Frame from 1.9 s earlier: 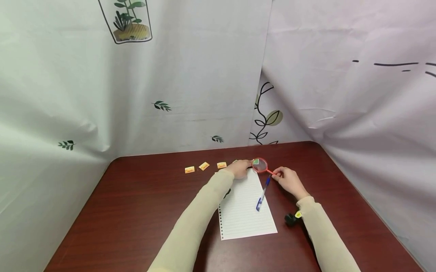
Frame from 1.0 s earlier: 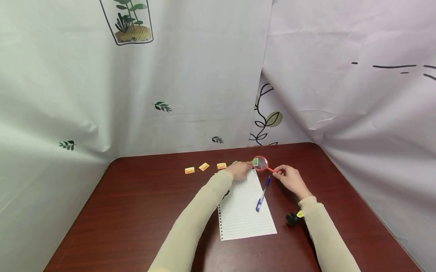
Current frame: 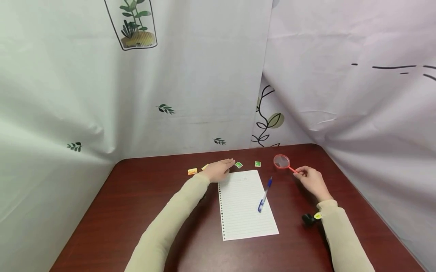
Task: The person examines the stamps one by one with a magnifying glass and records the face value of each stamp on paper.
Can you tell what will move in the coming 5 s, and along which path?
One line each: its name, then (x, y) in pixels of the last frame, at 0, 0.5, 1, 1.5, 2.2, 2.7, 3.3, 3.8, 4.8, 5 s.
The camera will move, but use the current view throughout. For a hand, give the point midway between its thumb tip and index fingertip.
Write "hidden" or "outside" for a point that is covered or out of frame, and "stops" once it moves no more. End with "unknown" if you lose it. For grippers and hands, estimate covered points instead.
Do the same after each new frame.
red magnifying glass: (285, 165) (293, 167) (293, 172) stops
left hand: (229, 168) (217, 175) (215, 185) (214, 188) (215, 189) (215, 191) (218, 195) stops
right hand: (295, 175) (303, 178) (303, 183) (302, 184) (301, 186) (301, 186) (301, 186) (301, 186) (292, 180) (287, 180)

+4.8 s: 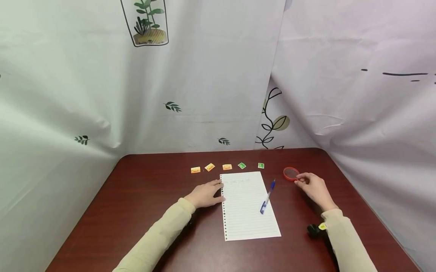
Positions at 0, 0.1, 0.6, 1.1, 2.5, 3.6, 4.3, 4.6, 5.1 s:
blue ballpoint pen: (268, 196) (268, 196) (268, 196) (268, 197) (255, 188) (256, 169) (269, 164) (278, 166) (287, 172)
right hand: (296, 182) (291, 182) (278, 186) (274, 188) (267, 187) (266, 183) (269, 180) (270, 180) (272, 179)

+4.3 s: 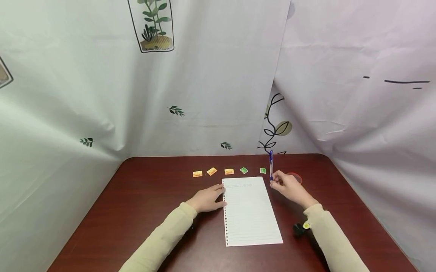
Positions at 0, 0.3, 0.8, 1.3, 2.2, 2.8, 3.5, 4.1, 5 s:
blue ballpoint pen: (271, 168) (281, 170) (289, 177) (293, 176) (285, 176) (283, 176) (277, 173) stops
right hand: (271, 184) (272, 185) (274, 183) (276, 182) (269, 183) (268, 183) (261, 179) stops

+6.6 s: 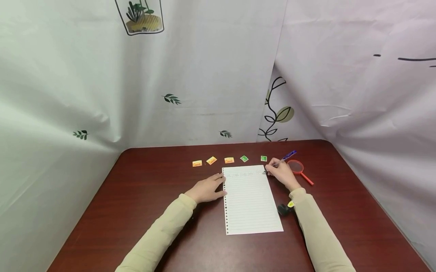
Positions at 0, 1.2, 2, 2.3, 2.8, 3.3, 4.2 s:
blue ballpoint pen: (281, 160) (280, 163) (281, 167) (286, 170) (285, 182) (284, 186) (283, 191)
right hand: (266, 169) (263, 169) (267, 167) (273, 169) (274, 175) (276, 179) (277, 179)

